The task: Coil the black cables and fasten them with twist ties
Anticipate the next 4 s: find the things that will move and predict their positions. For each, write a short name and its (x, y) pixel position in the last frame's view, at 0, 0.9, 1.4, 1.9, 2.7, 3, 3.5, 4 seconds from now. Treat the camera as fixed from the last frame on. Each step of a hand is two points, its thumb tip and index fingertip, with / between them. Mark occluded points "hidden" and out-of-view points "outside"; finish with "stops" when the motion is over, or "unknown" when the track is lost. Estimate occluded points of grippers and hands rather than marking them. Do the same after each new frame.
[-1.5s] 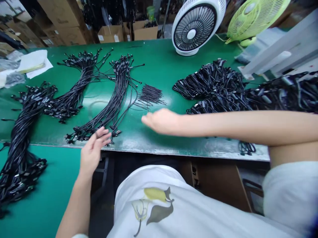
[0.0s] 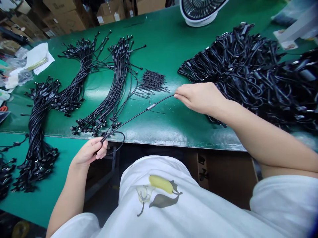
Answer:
black cable: (130, 120) (138, 125) (141, 133) (146, 136) (147, 136) (140, 122) (145, 122) (145, 135)
left hand: (102, 142)/(105, 147) (135, 126)/(139, 135) (139, 137)/(140, 147) (145, 135)/(149, 138) (145, 133)/(146, 140) (140, 125)/(141, 130) (143, 127)/(144, 128) (148, 138)/(143, 140)
right hand: (176, 94)/(181, 98) (142, 113)/(144, 122) (146, 114)/(138, 122) (143, 116)/(141, 122) (149, 133)/(149, 129) (161, 114)/(161, 114) (144, 133)/(144, 133) (146, 140)/(150, 140)

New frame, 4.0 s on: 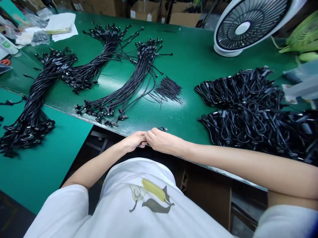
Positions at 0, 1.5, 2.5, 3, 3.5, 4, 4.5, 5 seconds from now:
black cable: (152, 136) (152, 114) hidden hidden hidden hidden hidden hidden
black cable: hidden hidden (141, 96) (128, 85) (105, 67) (141, 116) (127, 96) (144, 118)
left hand: (154, 138)/(148, 140) (162, 136)/(159, 118) (132, 111)/(130, 110) (103, 115)/(104, 117) (63, 115)/(71, 122) (129, 122)/(131, 128) (105, 104)/(109, 99) (139, 116)/(144, 120)
right hand: (151, 140)/(154, 142) (152, 122)/(155, 113) (182, 115)/(183, 112) (146, 47)/(146, 51) (172, 12)/(175, 9) (153, 111)/(157, 110) (177, 114)/(174, 114) (149, 114)/(150, 113)

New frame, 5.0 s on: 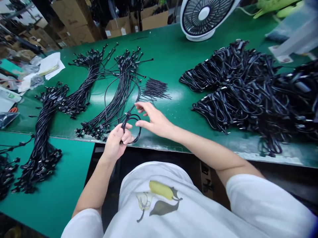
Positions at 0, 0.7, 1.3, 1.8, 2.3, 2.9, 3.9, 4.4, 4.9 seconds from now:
black cable: (130, 127) (135, 132) (141, 141) (144, 137) (147, 140) (132, 127) (150, 126) (143, 126) (137, 124)
left hand: (125, 127)/(132, 128) (129, 127)/(132, 139) (139, 138)/(148, 139) (147, 138)/(150, 146) (148, 135)/(149, 144) (131, 124)/(136, 127) (151, 131)/(153, 137) (143, 130)/(145, 134) (139, 127)/(141, 126)
right hand: (134, 123)/(136, 121) (136, 122)/(132, 124) (134, 130)/(132, 140) (134, 123)/(136, 123) (138, 114)/(135, 122) (136, 141)/(131, 129) (142, 116)/(147, 125) (151, 115)/(150, 115) (167, 99)/(166, 99)

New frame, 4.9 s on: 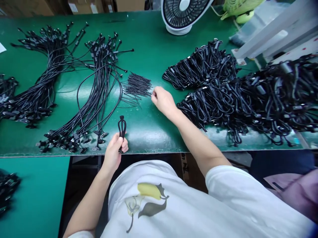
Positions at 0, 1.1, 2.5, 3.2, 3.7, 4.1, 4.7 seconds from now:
black cable: (122, 131) (137, 143) (126, 134) (136, 134) (141, 124) (228, 87) hidden
left hand: (125, 135)/(127, 132) (138, 147)/(136, 147) unknown
right hand: (152, 98)/(150, 98) (137, 144)/(141, 140) (130, 142)/(135, 143) (135, 136)/(137, 142) (148, 132)/(140, 124) (226, 96)/(228, 91) (186, 103)/(183, 94)

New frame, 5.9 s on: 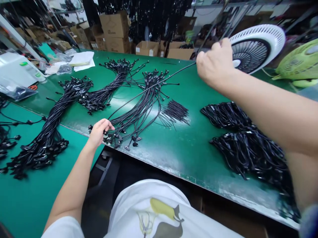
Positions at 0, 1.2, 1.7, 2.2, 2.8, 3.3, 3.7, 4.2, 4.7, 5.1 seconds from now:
black cable: (147, 91) (154, 124) (162, 142) (151, 137) (169, 148) (171, 157) (167, 152) (165, 160) (156, 143) (160, 144)
black twist tie: hidden hidden hidden hidden hidden hidden hidden hidden (170, 124) (175, 130)
left hand: (110, 120)/(110, 126) (125, 126)/(132, 125) (133, 152)/(135, 158) (141, 132)/(145, 128) (167, 147)/(164, 159) (173, 160)/(170, 160) (167, 154)/(163, 161) (165, 161)/(162, 165) (159, 148)/(156, 155) (164, 147)/(163, 142)
right hand: (195, 56)/(190, 70) (211, 133)/(203, 131) (226, 127)/(219, 123) (180, 178)/(182, 180) (177, 137)/(173, 145) (178, 133)/(167, 135) (171, 143)/(164, 138) (167, 159)/(169, 161) (175, 126)/(176, 126) (177, 134)/(176, 134)

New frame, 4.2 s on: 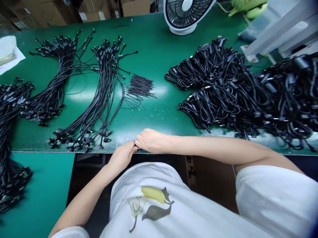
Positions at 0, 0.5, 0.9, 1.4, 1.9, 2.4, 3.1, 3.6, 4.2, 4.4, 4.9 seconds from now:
black cable: (136, 146) (122, 134) (124, 134) (131, 133) (129, 154) (132, 136) (130, 129) (128, 132) (129, 128) (137, 127) (137, 124)
black twist tie: hidden (134, 107) (140, 112) hidden hidden hidden hidden hidden hidden hidden hidden
left hand: (136, 147)/(135, 153) (125, 138)/(127, 145) (126, 137)/(129, 130) (128, 139)/(130, 131) (134, 146)/(135, 148) (133, 140)/(138, 139) (118, 137)/(131, 144) (129, 145)/(135, 150) (134, 130)/(138, 133) (142, 130)/(145, 131) (132, 116)/(130, 118)
right hand: (137, 144)/(142, 145) (139, 107)/(140, 106) (142, 114)/(143, 115) (134, 142)/(134, 144) (136, 147)/(127, 145) (134, 140)/(136, 144) (131, 139)/(133, 144) (127, 129)/(137, 136) (133, 132)/(137, 129) (136, 129)/(140, 125) (143, 123)/(138, 114)

